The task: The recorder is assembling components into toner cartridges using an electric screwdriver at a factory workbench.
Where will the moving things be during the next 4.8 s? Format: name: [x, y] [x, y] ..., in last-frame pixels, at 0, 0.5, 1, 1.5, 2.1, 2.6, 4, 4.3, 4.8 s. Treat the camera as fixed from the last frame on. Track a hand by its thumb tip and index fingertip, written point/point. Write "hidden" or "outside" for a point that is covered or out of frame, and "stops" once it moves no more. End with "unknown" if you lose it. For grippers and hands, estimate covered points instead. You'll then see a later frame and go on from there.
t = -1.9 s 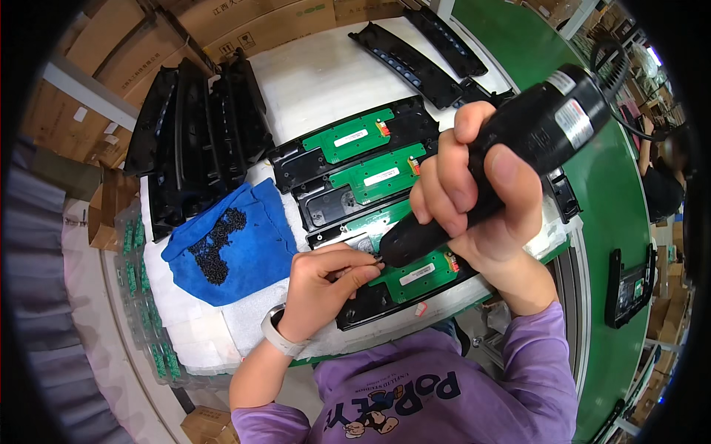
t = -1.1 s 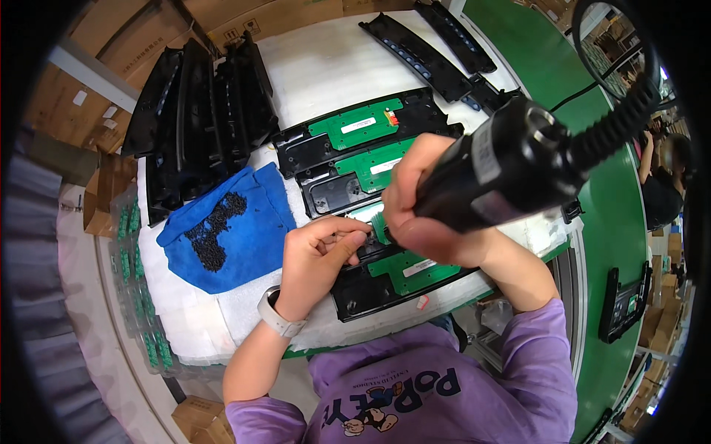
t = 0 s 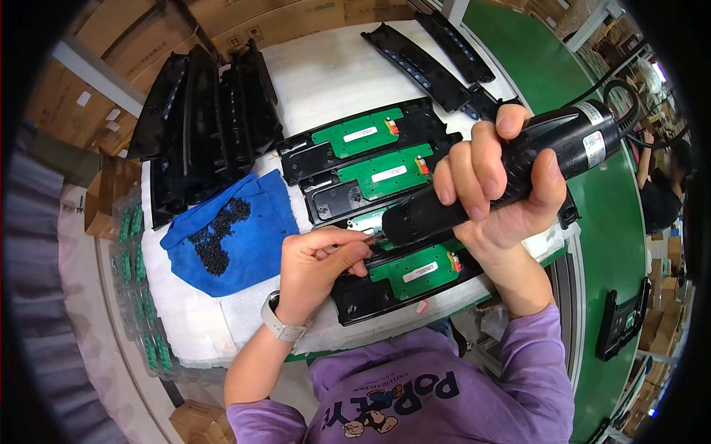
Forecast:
black electric screwdriver: [505, 172] [500, 169] [513, 121] [504, 127] [535, 152] [518, 165] [486, 196] [501, 165] [528, 183]
left hand: [362, 247]/[368, 237] [368, 252]/[373, 242] [351, 236]/[360, 230] [348, 230]/[358, 227] [356, 235]/[363, 227] [369, 252]/[373, 239] [343, 221]/[351, 224] [356, 232]/[355, 233] [373, 250]/[368, 250]
right hand: [558, 154]/[510, 120] [542, 138]/[502, 117] [469, 137]/[459, 118] [444, 155]/[449, 136] [519, 169]/[481, 119] [544, 147]/[506, 121] [412, 240]/[427, 206] [439, 218]/[438, 179] [576, 170]/[536, 131]

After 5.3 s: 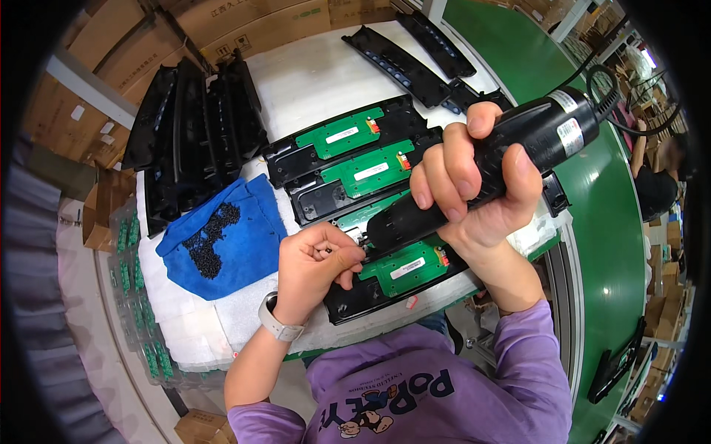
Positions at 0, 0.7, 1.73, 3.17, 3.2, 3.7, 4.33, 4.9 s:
black electric screwdriver: [491, 169] [503, 130] [509, 169] [518, 111] [516, 111] [490, 107] [506, 178] [462, 127]
left hand: [362, 253]/[354, 249] [309, 216]/[324, 219] [353, 245]/[358, 236] [296, 212]/[308, 204] [296, 212]/[308, 205] [311, 215]/[321, 217] [358, 248]/[357, 249] [311, 213]/[313, 200]
right hand: [523, 147]/[484, 122] [458, 168]/[453, 142] [547, 153]/[506, 125] [482, 111]/[475, 98] [480, 111]/[473, 99] [440, 123]/[450, 119] [556, 183]/[510, 139] [427, 132]/[396, 114]

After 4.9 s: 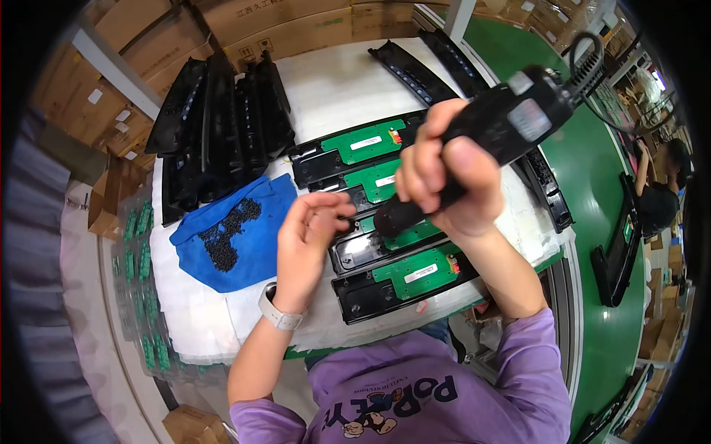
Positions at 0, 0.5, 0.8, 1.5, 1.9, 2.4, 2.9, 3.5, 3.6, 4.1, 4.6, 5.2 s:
black electric screwdriver: [487, 142] [414, 156] [376, 149] [484, 168] [484, 174] [484, 186] [490, 177] [475, 178] [478, 179] [454, 187] [454, 194] [488, 217]
left hand: [334, 214]/[337, 202] [302, 200]/[314, 200] [311, 205]/[326, 210] [343, 224]/[346, 232] [360, 241]/[357, 241] [366, 249]/[362, 244] [394, 304]/[384, 286] [396, 298]/[379, 291] [396, 297]/[382, 286] [396, 295]/[381, 288] [396, 292]/[377, 290] [347, 225]/[382, 223]
right hand: [458, 144]/[430, 126] [346, 193]/[354, 161] [323, 196]/[338, 176] [527, 142]/[479, 112] [526, 141]/[484, 113] [526, 138]/[495, 128] [447, 223]/[435, 185] [412, 231]/[414, 196] [414, 231]/[417, 194] [387, 257]/[397, 222] [387, 263]/[397, 231] [543, 232]/[500, 183]

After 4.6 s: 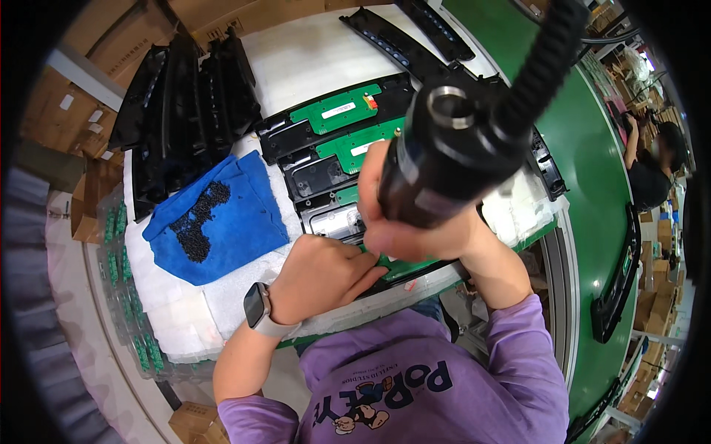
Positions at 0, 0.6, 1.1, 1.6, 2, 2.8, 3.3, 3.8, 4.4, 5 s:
black electric screwdriver: [442, 158] [485, 183] [504, 168] [498, 173] [499, 175] [525, 136] [521, 137] [496, 140] [514, 162] [485, 148]
left hand: [382, 271]/[361, 270] [321, 200]/[361, 196] [348, 222]/[354, 225] [359, 232]/[359, 229] [355, 225]/[354, 222] [334, 233]/[314, 198] [215, 209]/[207, 209] [207, 192]/[216, 190] [331, 230]/[340, 231] [349, 247]/[351, 245]
right hand: [366, 242]/[377, 203] [553, 201]/[498, 142] [580, 160]/[533, 119] [575, 164]/[527, 125] [575, 164]/[529, 124] [547, 140]/[494, 116] [480, 166]/[466, 137] [425, 198]/[440, 170] [588, 170]/[521, 108] [505, 129]/[445, 103]

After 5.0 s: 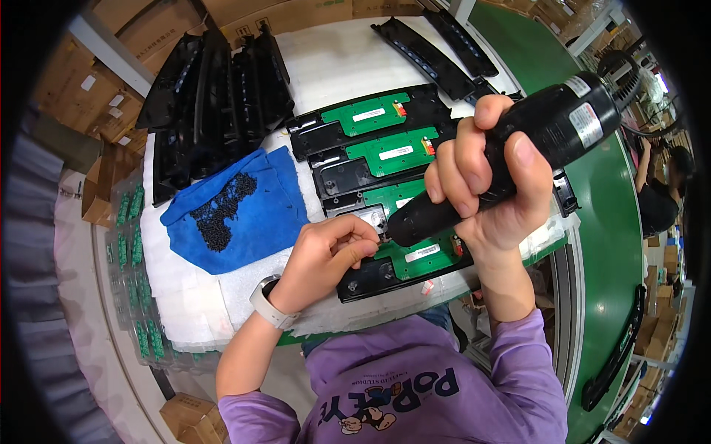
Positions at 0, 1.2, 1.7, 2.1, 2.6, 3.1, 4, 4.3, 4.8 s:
black electric screwdriver: [513, 155] [516, 177] [497, 212] [525, 185] [503, 182] [462, 201] [431, 182] [480, 161] [496, 175]
left hand: [372, 246]/[373, 245] [358, 228]/[357, 220] [358, 229]/[365, 219] [358, 233]/[363, 226] [357, 237]/[360, 225] [306, 201]/[321, 195] [346, 215]/[358, 222] [355, 226]/[365, 221] [363, 242]/[368, 227]
right hand: [531, 140]/[480, 114] [443, 228]/[447, 185] [406, 266]/[425, 227] [581, 183]/[539, 136] [544, 156]/[510, 129] [373, 254]/[383, 200] [357, 254]/[365, 222] [457, 198]/[429, 172] [552, 153]/[509, 126]

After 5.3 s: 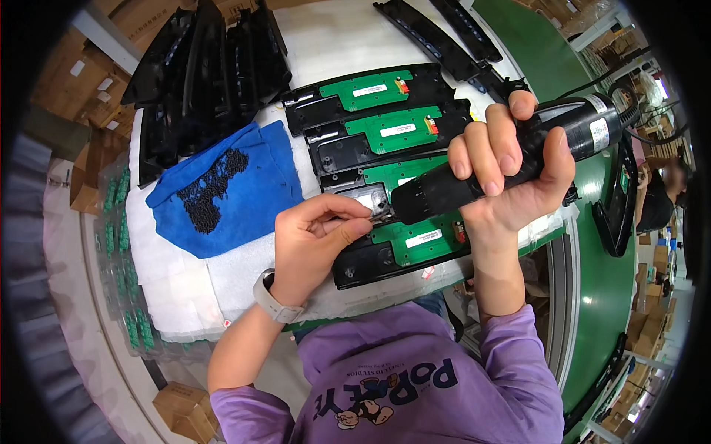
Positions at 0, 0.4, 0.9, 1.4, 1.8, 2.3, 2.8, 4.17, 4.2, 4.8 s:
black electric screwdriver: [511, 158] [531, 187] [520, 290] [527, 276] [554, 200] [539, 227] [551, 209] [583, 199] [581, 199] [542, 196]
left hand: [365, 223]/[364, 208] [322, 204]/[314, 171] [213, 180]/[204, 183] [258, 164]/[267, 169] [325, 195]/[339, 206] [331, 203]/[345, 205] [359, 223]/[365, 217] [356, 221]/[364, 208] [358, 222]/[367, 210] [370, 242]/[375, 220]
right hand: [566, 133]/[530, 101] [568, 235]/[520, 179] [473, 347]/[464, 304] [473, 345]/[464, 299] [621, 237]/[579, 141] [585, 291]/[554, 182] [615, 243]/[580, 163] [570, 235]/[545, 164] [593, 233]/[560, 162] [600, 195]/[562, 140]

